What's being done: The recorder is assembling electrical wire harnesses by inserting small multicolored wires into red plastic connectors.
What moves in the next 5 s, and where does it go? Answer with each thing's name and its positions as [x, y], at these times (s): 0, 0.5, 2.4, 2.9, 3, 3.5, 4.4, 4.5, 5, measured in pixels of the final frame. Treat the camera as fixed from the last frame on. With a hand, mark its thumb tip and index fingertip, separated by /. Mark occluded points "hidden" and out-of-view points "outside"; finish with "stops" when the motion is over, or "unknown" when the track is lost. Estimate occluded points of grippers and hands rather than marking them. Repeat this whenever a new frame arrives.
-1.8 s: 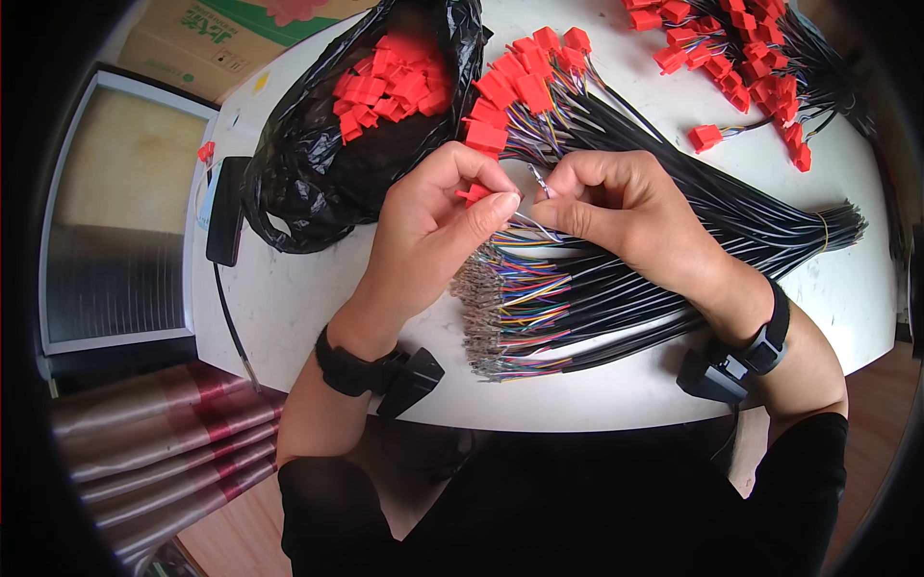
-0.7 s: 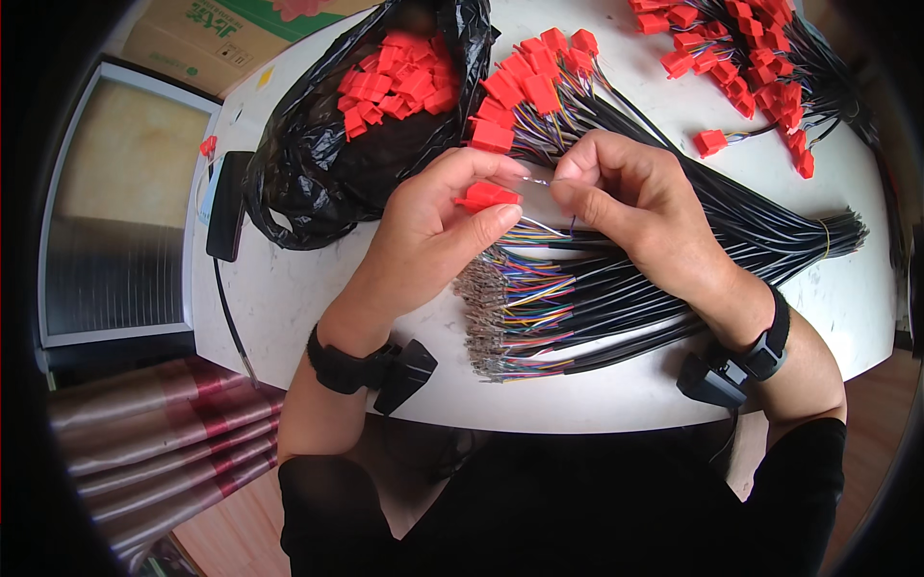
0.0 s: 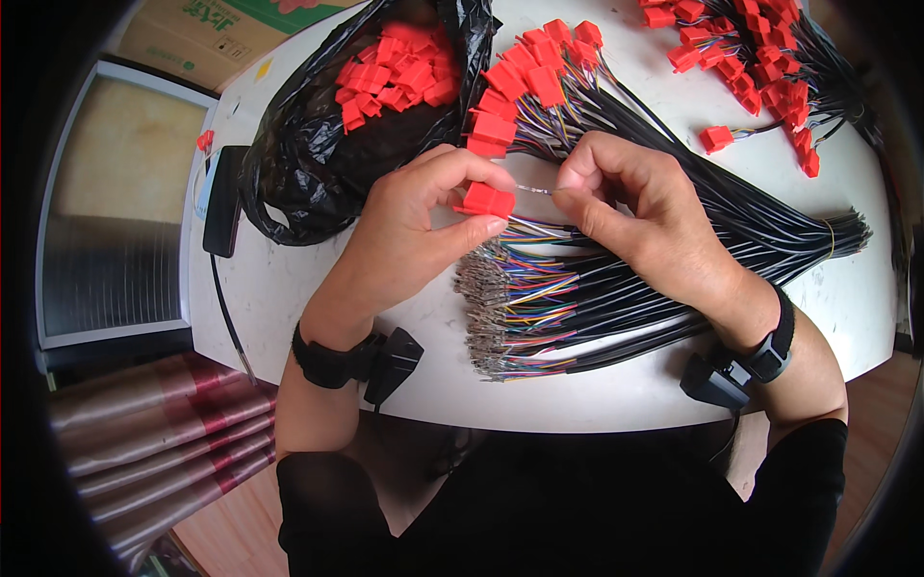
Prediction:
red plastic connector: [487, 201] [489, 194] [511, 191] [510, 188] [507, 188] [508, 192] [518, 198] [520, 197] [533, 152]
black cable with multicolored wires: [572, 232] [566, 238] [574, 248] [573, 246] [571, 244] [571, 246] [577, 256] [576, 256] [576, 230]
left hand: [489, 226]/[504, 185] [490, 218]/[501, 178] [508, 201]/[525, 177] [513, 200]/[528, 174] [506, 199]/[522, 179] [506, 199]/[527, 180] [516, 212]/[537, 181] [520, 209]/[540, 178] [514, 205]/[512, 155]
right hand: [570, 202]/[576, 202] [570, 204]/[573, 204] [568, 209]/[573, 218] [566, 218]/[579, 218] [564, 215]/[577, 213] [574, 224]/[573, 224] [557, 216]/[567, 220] [557, 214]/[569, 215] [570, 175]/[566, 183]

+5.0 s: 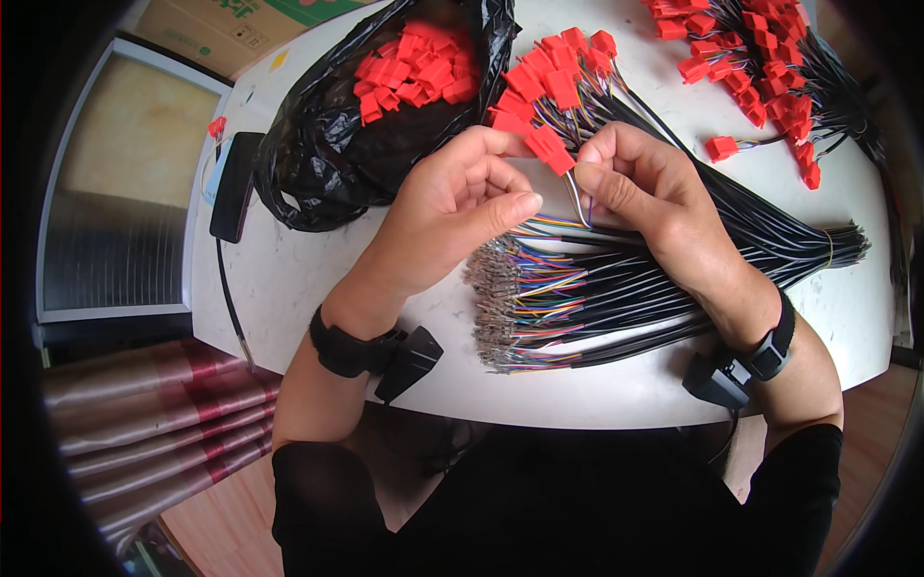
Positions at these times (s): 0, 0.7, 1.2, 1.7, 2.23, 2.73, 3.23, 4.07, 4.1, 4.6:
red plastic connector: [550, 150] [544, 157] [541, 160] [539, 165] [542, 155] [546, 150] [556, 136] [561, 130] [561, 130] [554, 144]
black cable with multicolored wires: [588, 226] [583, 229] [581, 229] [580, 234] [563, 211] [564, 209] [573, 194] stops
left hand: [529, 200]/[528, 153] [525, 234]/[526, 221] [526, 230]/[531, 217] [537, 237]/[536, 225] [540, 214]/[542, 203] [537, 208]/[543, 194] [537, 214]/[543, 179] [519, 190]/[521, 160] [510, 182]/[511, 153] [514, 191]/[509, 175]
right hand: [585, 174]/[579, 181] [578, 183]/[579, 185] [574, 189]/[576, 193] [571, 197]/[576, 197] [566, 219]/[571, 214] [570, 218]/[578, 211] [573, 204]/[572, 198] [574, 200]/[577, 194] [574, 199]/[577, 193] [572, 203]/[581, 205]

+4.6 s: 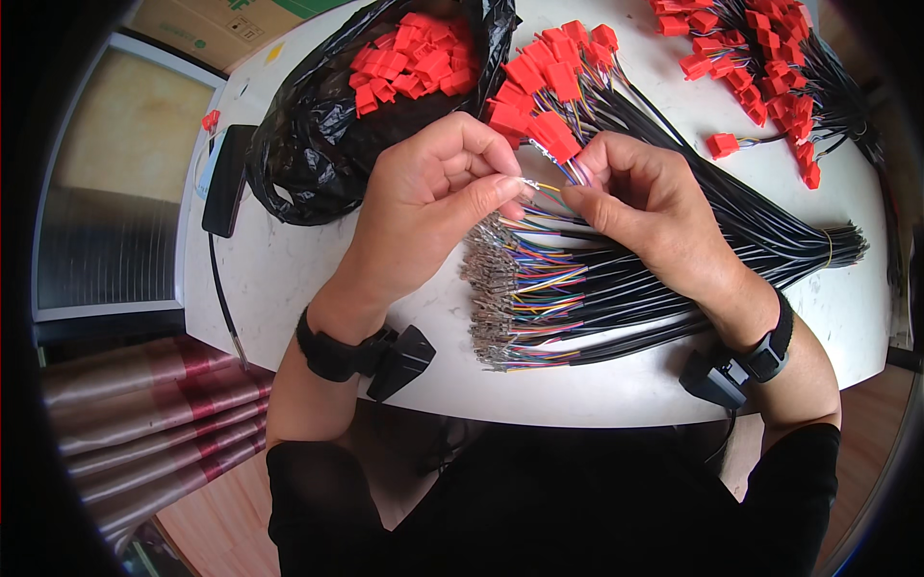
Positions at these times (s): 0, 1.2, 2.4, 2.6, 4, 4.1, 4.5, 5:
red plastic connector: [554, 137] [543, 148] [552, 152] [539, 163] [531, 167] [527, 163] [546, 146] [518, 159]
black cable with multicolored wires: [572, 186] [569, 209] [587, 226] [584, 227] [584, 222] [583, 219] [596, 213] [594, 214]
left hand: [513, 184]/[508, 169] [524, 189]/[523, 170] [529, 185]/[527, 166] [527, 186]/[536, 161] [514, 178]/[534, 162] [512, 177]/[531, 155] [538, 179]/[542, 120] [520, 161]/[521, 125]
right hand: [572, 197]/[580, 200] [567, 193]/[562, 203] [583, 181]/[563, 184] [579, 193]/[562, 194] [570, 194]/[580, 187] [570, 187]/[575, 179] [579, 176]/[578, 175] [586, 164]/[583, 163]

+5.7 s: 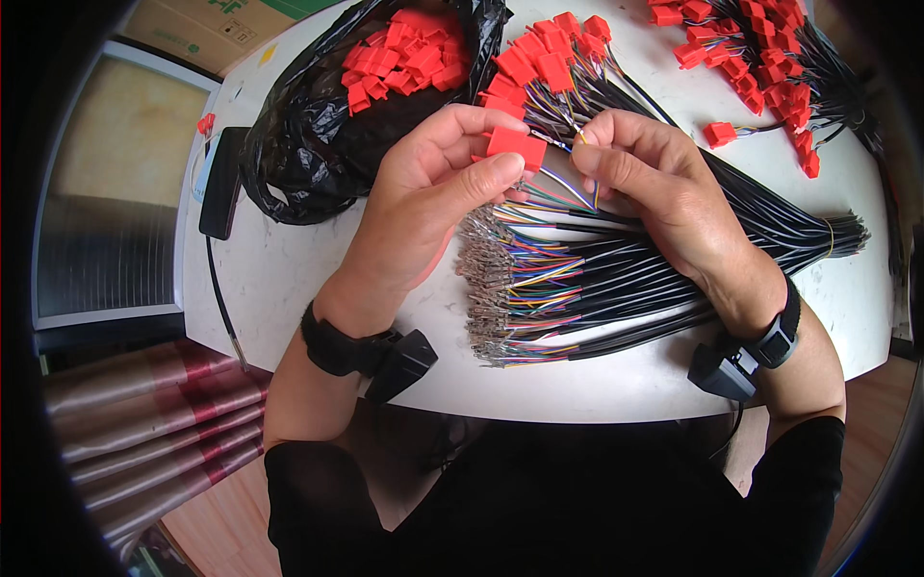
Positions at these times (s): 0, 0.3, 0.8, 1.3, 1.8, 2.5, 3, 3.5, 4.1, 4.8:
black cable with multicolored wires: [592, 208] [592, 209] [584, 207] [578, 207] [578, 218] [579, 223] [579, 221] [579, 221] [581, 222] [583, 214]
left hand: [510, 156]/[522, 125] [506, 161]/[521, 126] [489, 151]/[517, 133] [482, 146]/[511, 132] [488, 143]/[519, 141] [496, 141]/[521, 159] [495, 136]/[518, 157] [501, 135]/[521, 157] [493, 131]/[511, 155] [488, 127]/[515, 150]
right hand: [590, 159]/[577, 166] [601, 158]/[586, 170] [598, 170]/[591, 179] [580, 168]/[594, 192] [574, 178]/[581, 200] [563, 177]/[570, 200] [570, 185]/[567, 193] [563, 181]/[566, 191] [555, 187]/[564, 194] [574, 158]/[572, 161]

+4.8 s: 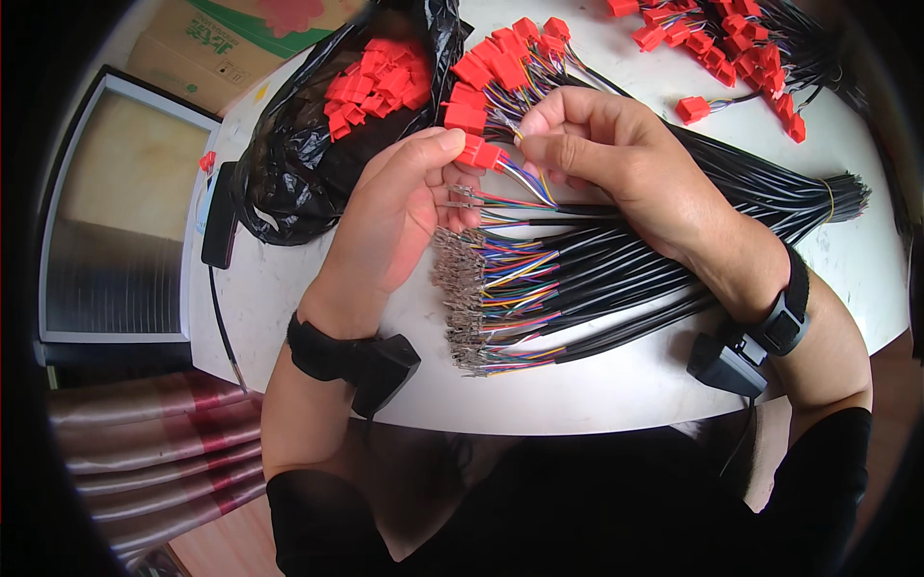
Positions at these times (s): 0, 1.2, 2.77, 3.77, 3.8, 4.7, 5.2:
red plastic connector: [478, 153] [474, 153] [475, 150] [483, 150] [484, 148] [495, 116] [478, 161]
left hand: [444, 129]/[478, 150] [435, 135]/[478, 150] [443, 136]/[475, 145] [455, 138]/[484, 147] [455, 135]/[486, 144] [479, 177]/[485, 166] [481, 170]/[492, 148]
right hand: [530, 145]/[531, 149] [548, 173]/[562, 196] [534, 165]/[539, 172] [529, 157]/[532, 171] [528, 154]/[531, 168] [532, 126]/[540, 151] [519, 180]/[513, 179]

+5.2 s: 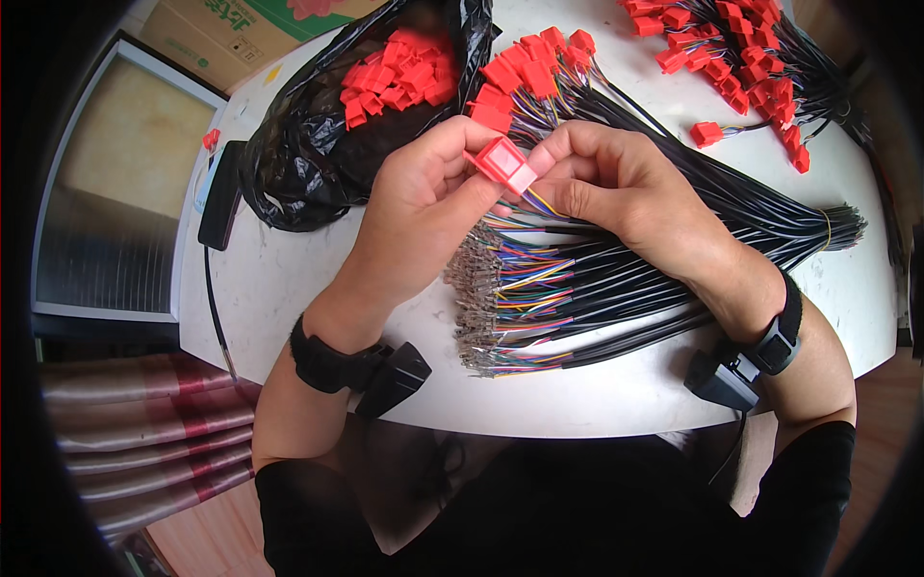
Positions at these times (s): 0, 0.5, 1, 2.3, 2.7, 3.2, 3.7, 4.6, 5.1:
red plastic connector: [504, 164] [522, 144] [521, 127] [495, 152] [494, 154] [499, 160] [509, 165] [500, 158] [496, 154]
black cable with multicolored wires: [557, 215] [570, 206] [574, 203] [568, 211] [564, 216] [578, 228] [582, 230] [586, 219] [581, 217]
left hand: [507, 174]/[519, 154] [515, 187]/[509, 117] [516, 170]/[514, 102] [486, 161]/[493, 130] [482, 161]/[489, 131] [487, 155]/[496, 142] [492, 159]/[505, 146] [487, 165]/[497, 130] [487, 168]/[493, 134]
right hand: [543, 187]/[535, 186] [553, 163]/[546, 170] [561, 147]/[553, 158] [576, 158]/[581, 175] [577, 170]/[586, 189] [558, 182]/[561, 197] [567, 194]/[565, 198] [568, 182]/[566, 187] [561, 175]/[567, 185]

